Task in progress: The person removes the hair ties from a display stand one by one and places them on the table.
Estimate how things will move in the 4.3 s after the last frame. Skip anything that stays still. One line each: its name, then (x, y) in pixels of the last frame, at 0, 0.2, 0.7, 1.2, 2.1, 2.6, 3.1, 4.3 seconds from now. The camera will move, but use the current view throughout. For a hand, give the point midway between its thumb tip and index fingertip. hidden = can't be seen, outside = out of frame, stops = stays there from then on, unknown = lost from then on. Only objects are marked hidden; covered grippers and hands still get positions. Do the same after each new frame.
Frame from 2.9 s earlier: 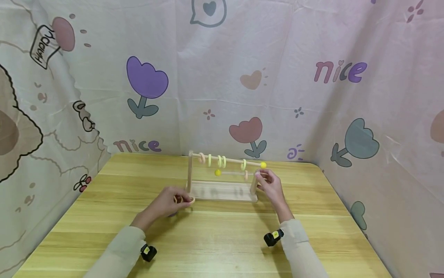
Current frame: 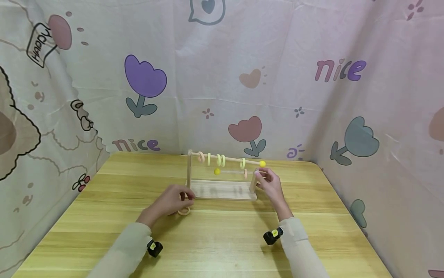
peach hair tie: (246, 174) (246, 174) (246, 174) (246, 174) (246, 174) (246, 175) (241, 175) (231, 175)
left hand: (188, 204) (194, 201) (206, 197) (222, 190) (241, 182) (244, 179) (238, 178) (227, 178)

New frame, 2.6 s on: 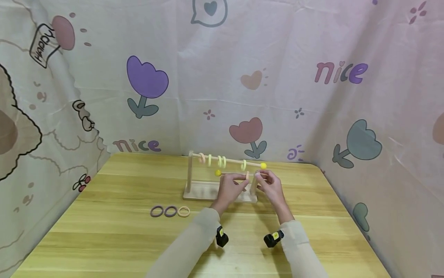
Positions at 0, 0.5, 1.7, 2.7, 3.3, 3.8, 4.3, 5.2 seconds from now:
peach hair tie: (247, 177) (242, 176) (232, 176) (227, 176) (224, 176) (221, 175) (218, 174) (217, 169)
left hand: (245, 180) (239, 179) (228, 180) (221, 179) (219, 178) (214, 176) (211, 175) (208, 170)

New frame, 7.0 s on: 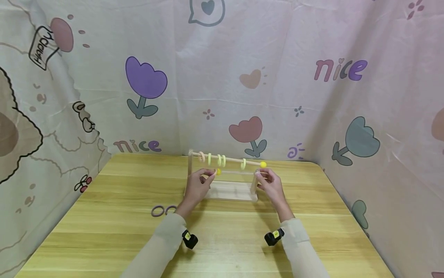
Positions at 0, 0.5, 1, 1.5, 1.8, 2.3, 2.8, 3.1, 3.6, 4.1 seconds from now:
peach hair tie: (214, 175) (212, 179) (209, 186) (207, 193) (206, 198) (204, 205) (202, 209) (200, 210) stops
left hand: (210, 176) (207, 181) (204, 190) (201, 197) (199, 203) (198, 211) (196, 214) (194, 216) (193, 218) (192, 219)

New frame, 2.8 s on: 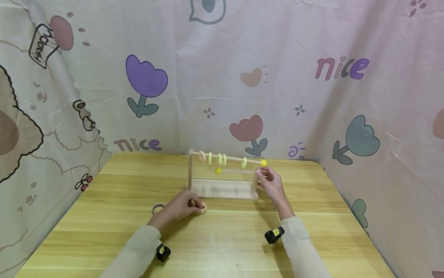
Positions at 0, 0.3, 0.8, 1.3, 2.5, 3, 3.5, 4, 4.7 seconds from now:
left hand: (197, 213) (194, 215) (194, 217) (193, 218) (191, 213) (183, 194) (181, 167) (185, 156) (189, 152)

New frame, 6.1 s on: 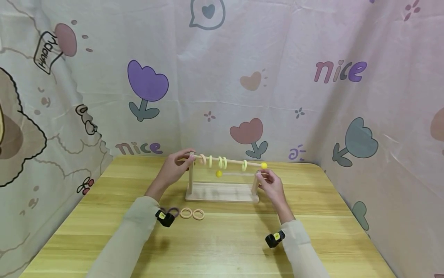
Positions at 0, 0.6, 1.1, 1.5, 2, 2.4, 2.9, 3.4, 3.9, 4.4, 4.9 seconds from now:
pale yellow hair tie: (245, 165) (245, 165) (245, 165) (245, 165) (244, 165) (245, 164) (245, 165) (249, 166) (253, 166) (258, 167) (261, 166)
right hand: (254, 173) (254, 172) (246, 168) (244, 168) (243, 167) (244, 168) (244, 167) (250, 167) (253, 167) (259, 167) (263, 166)

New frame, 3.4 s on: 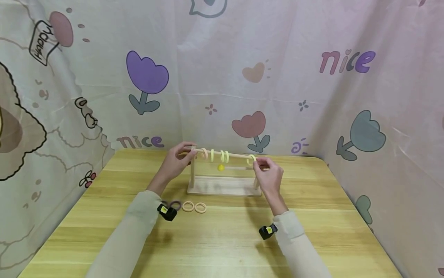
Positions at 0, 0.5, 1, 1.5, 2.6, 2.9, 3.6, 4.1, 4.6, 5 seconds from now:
pale yellow hair tie: (251, 161) (256, 161) (260, 161) (264, 160) (276, 162) (278, 162) (250, 180) (236, 190) (227, 199) (222, 203)
right hand: (252, 162) (256, 161) (262, 161) (265, 161) (279, 162) (281, 163) (251, 179) (235, 189) (226, 197) (221, 202)

